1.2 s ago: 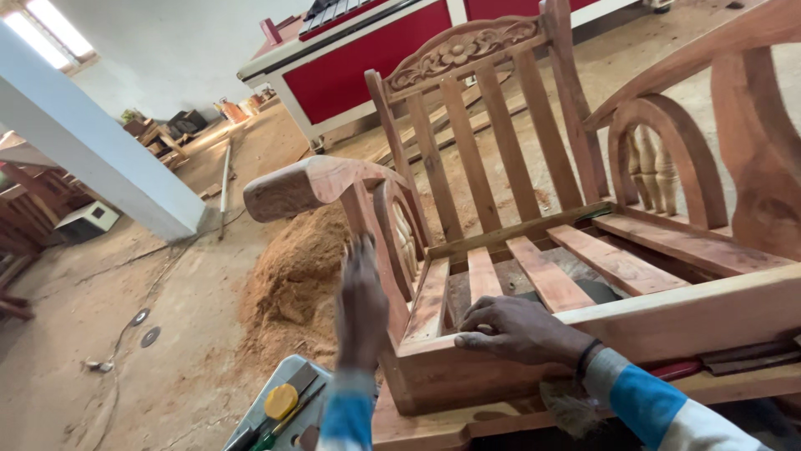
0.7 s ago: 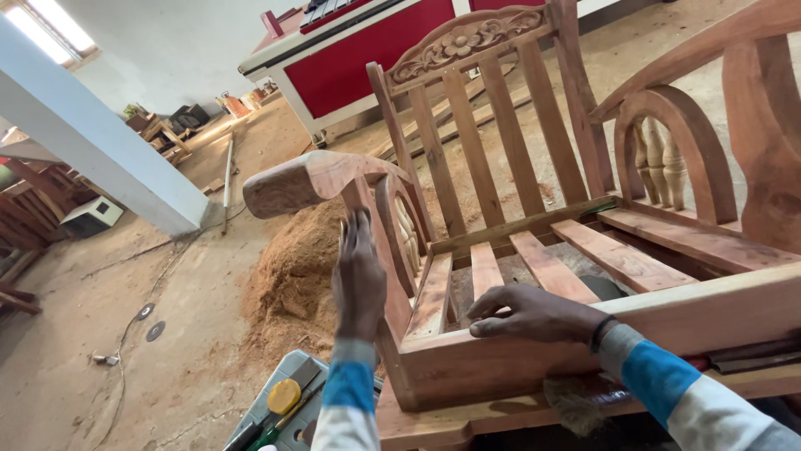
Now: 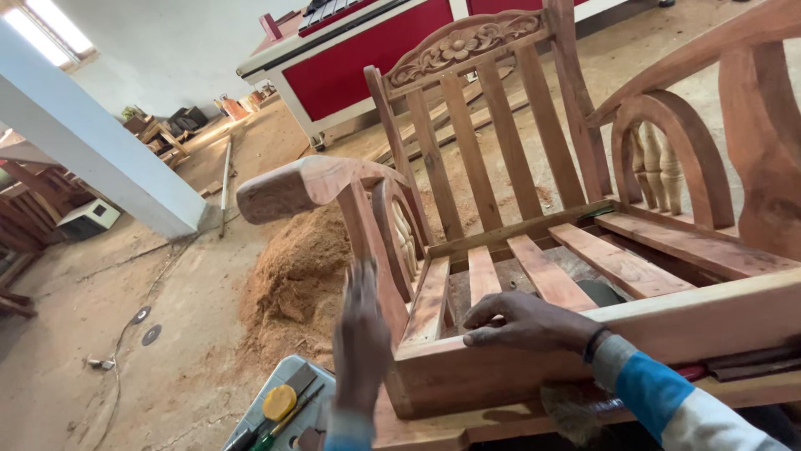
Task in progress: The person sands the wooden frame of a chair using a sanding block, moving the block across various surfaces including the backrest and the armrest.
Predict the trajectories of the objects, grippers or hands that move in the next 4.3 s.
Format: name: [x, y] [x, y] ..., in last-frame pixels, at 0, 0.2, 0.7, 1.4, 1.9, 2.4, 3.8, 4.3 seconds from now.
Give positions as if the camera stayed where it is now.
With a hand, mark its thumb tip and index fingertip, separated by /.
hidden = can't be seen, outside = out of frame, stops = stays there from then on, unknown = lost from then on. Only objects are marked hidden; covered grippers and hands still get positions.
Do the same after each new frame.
small dark sanding block: [360, 276] [361, 294] [365, 304] [368, 291] [375, 290] [359, 269] [357, 283] [356, 284]
left hand: [369, 297]/[364, 260] [371, 322]/[367, 286] [369, 324]/[364, 288] [372, 324]/[367, 288] [376, 317]/[372, 284] [369, 291]/[359, 257] [349, 299]/[332, 274] [366, 298]/[355, 276]

